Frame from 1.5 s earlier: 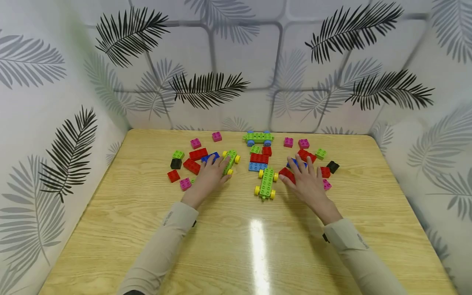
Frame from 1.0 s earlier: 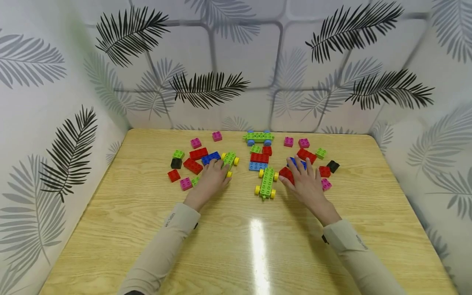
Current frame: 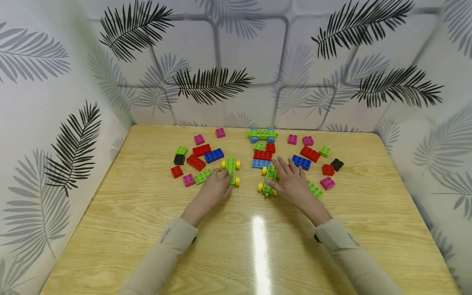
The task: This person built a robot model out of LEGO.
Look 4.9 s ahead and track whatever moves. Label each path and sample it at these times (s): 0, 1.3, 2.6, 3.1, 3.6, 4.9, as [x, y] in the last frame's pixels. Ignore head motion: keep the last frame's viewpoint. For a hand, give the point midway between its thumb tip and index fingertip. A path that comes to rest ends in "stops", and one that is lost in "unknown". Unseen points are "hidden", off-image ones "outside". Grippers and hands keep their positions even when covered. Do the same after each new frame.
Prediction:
green toy car base with yellow wheels: [231, 171] [232, 187] [233, 203] [235, 204] [238, 205] [240, 207]
left hand: [234, 179] [233, 196] [235, 211] [237, 213] [240, 213] [195, 174]
right hand: [268, 168] [238, 185] [236, 198] unknown

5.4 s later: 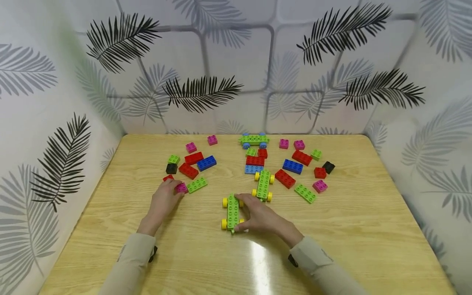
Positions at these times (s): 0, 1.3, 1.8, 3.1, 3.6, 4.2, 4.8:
small pink square brick: [181, 188] [210, 189] [224, 197] [232, 202] stops
left hand: [188, 185] [214, 188] [228, 195] [236, 199] stops

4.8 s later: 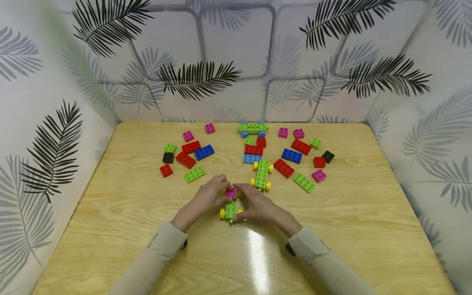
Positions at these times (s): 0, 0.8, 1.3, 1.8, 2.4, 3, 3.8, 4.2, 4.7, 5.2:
flat green rectangular plate: [195, 175] [195, 175] [195, 175] [197, 176] [203, 179] [205, 182] [222, 188] [229, 195] stops
left hand: [233, 192] [234, 191] [202, 168] [200, 172] [210, 174] [212, 177] [227, 183] [234, 189] stops

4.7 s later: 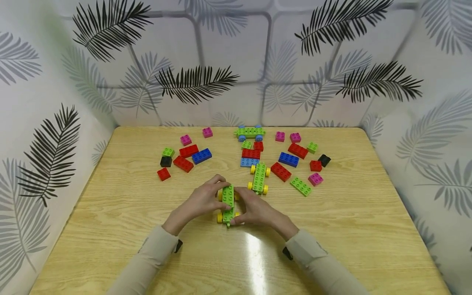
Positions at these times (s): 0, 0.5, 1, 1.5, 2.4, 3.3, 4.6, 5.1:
left hand: [233, 194] [233, 194] [233, 193] [233, 193] [233, 193] [233, 193] [220, 185] [178, 169]

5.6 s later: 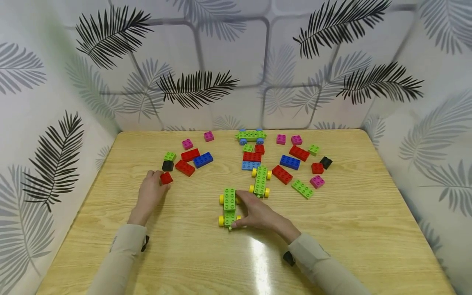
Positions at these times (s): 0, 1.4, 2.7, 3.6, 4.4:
small red square brick: [166, 178] [220, 186] [228, 190] stops
left hand: [173, 176] [224, 184] [234, 187] stops

